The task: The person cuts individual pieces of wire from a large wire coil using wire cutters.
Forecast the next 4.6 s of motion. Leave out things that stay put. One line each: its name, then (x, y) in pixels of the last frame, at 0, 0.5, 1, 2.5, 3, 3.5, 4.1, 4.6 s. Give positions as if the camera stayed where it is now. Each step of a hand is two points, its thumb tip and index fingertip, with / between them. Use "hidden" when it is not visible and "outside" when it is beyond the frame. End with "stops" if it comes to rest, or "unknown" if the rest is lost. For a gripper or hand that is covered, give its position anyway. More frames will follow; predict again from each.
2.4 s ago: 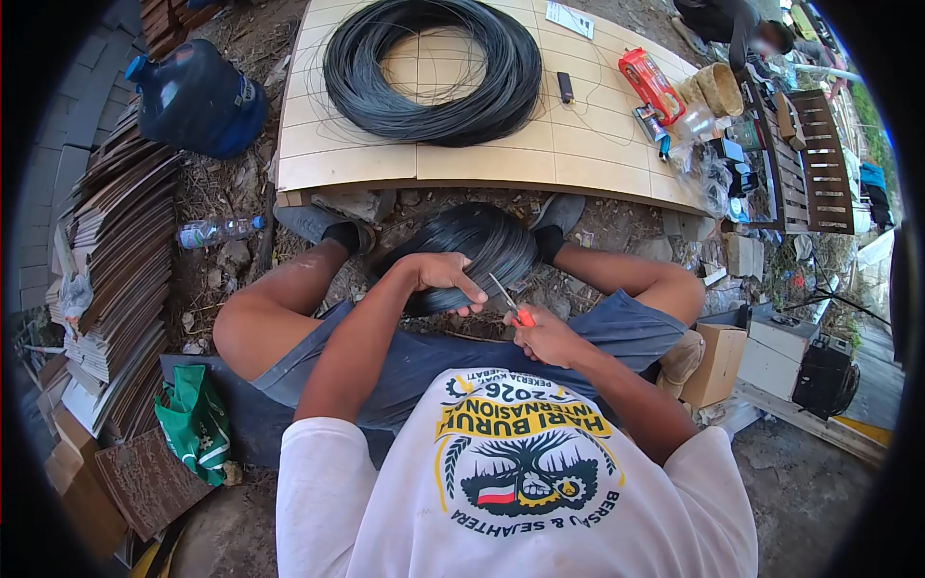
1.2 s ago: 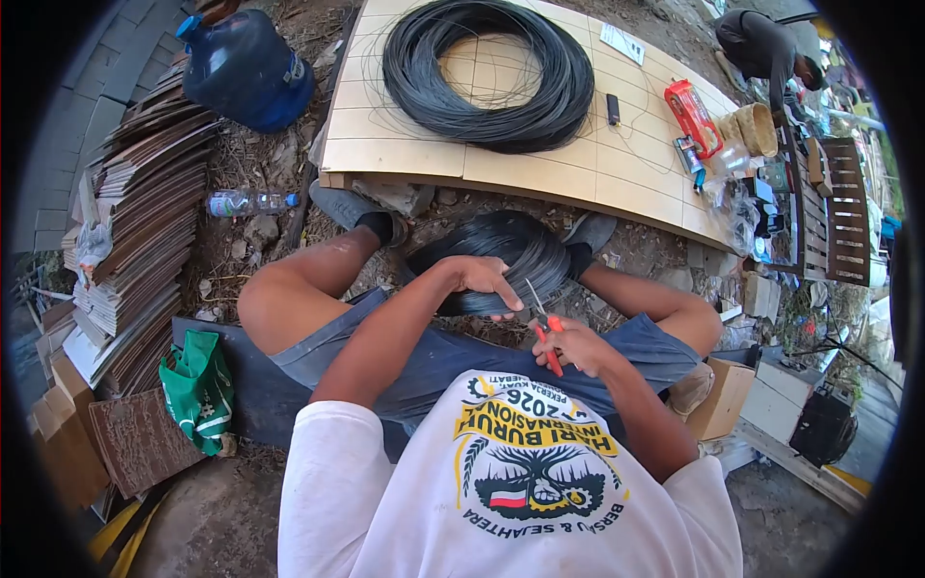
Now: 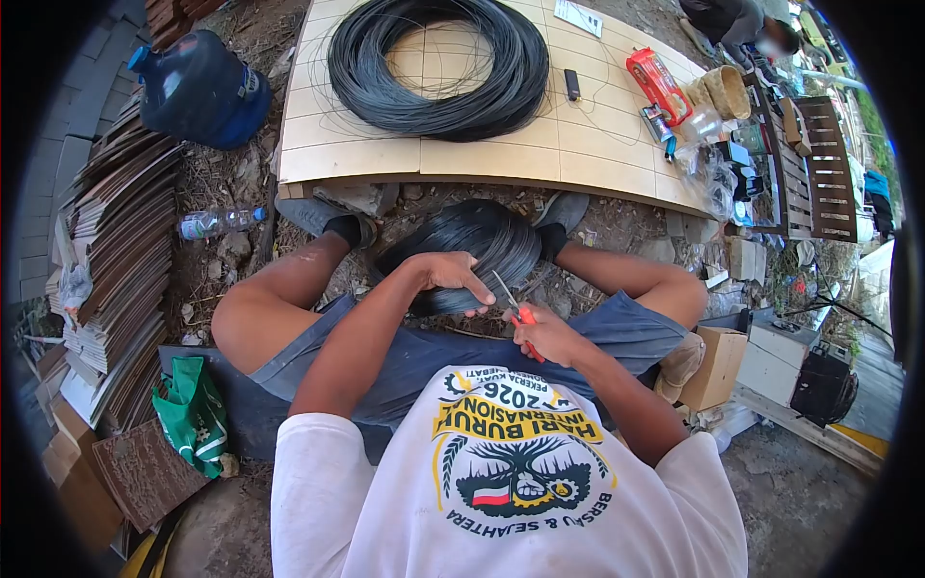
left hand: (488, 301)/(478, 288) (489, 301)/(484, 294) (490, 307)/(486, 298) (485, 302)/(467, 271) (483, 306)/(477, 283) (483, 300)/(465, 264) (484, 299)/(471, 271) (492, 297)/(498, 284)

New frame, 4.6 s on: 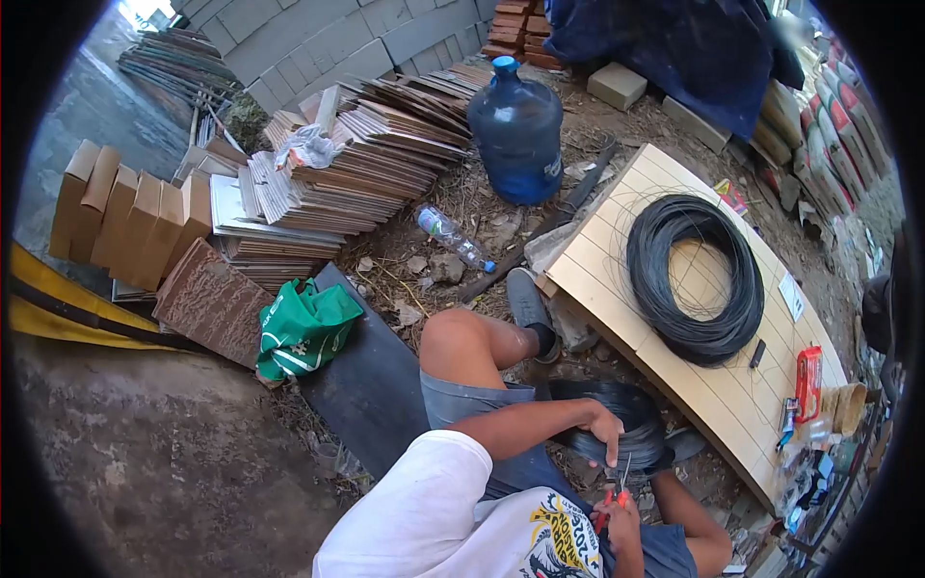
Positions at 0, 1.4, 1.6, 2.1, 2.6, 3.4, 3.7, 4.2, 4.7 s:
red-handled wire cutters: (617, 499) (618, 496) (618, 497) (619, 494) (617, 494) (611, 485) stops
smaller dark wire coil: (610, 422) (611, 426) (612, 425) (611, 425) (611, 427) (630, 441) stops
left hand: (609, 467)/(614, 462) (611, 464)/(614, 461) (610, 464)/(614, 460) (605, 468)/(613, 457) (607, 469)/(614, 462) (610, 460)/(614, 445) (601, 459)/(607, 449) (601, 462)/(609, 448) (605, 459)/(608, 438)
right hand: (606, 507)/(607, 491) (604, 507)/(608, 490) (606, 508)/(608, 492) (611, 505)/(609, 489) (607, 506)/(606, 489) (594, 497)/(594, 483) stops

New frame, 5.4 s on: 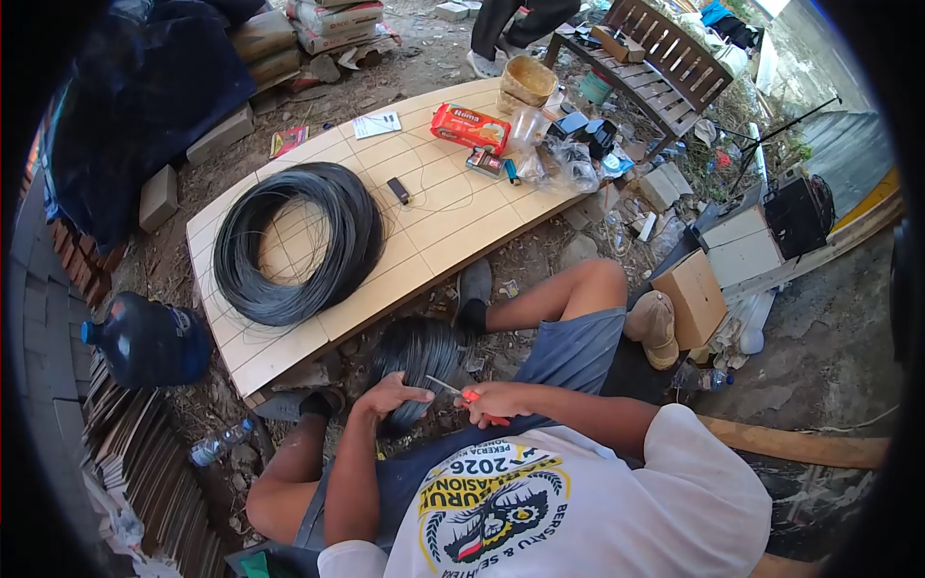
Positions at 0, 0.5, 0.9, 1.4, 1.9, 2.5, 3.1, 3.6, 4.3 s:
left hand: (430, 398)/(426, 387) (433, 394)/(409, 374) (432, 394)/(425, 384) (431, 398)/(427, 382) (430, 401)/(427, 386) (429, 396)/(414, 377) (431, 399)/(425, 382) stops

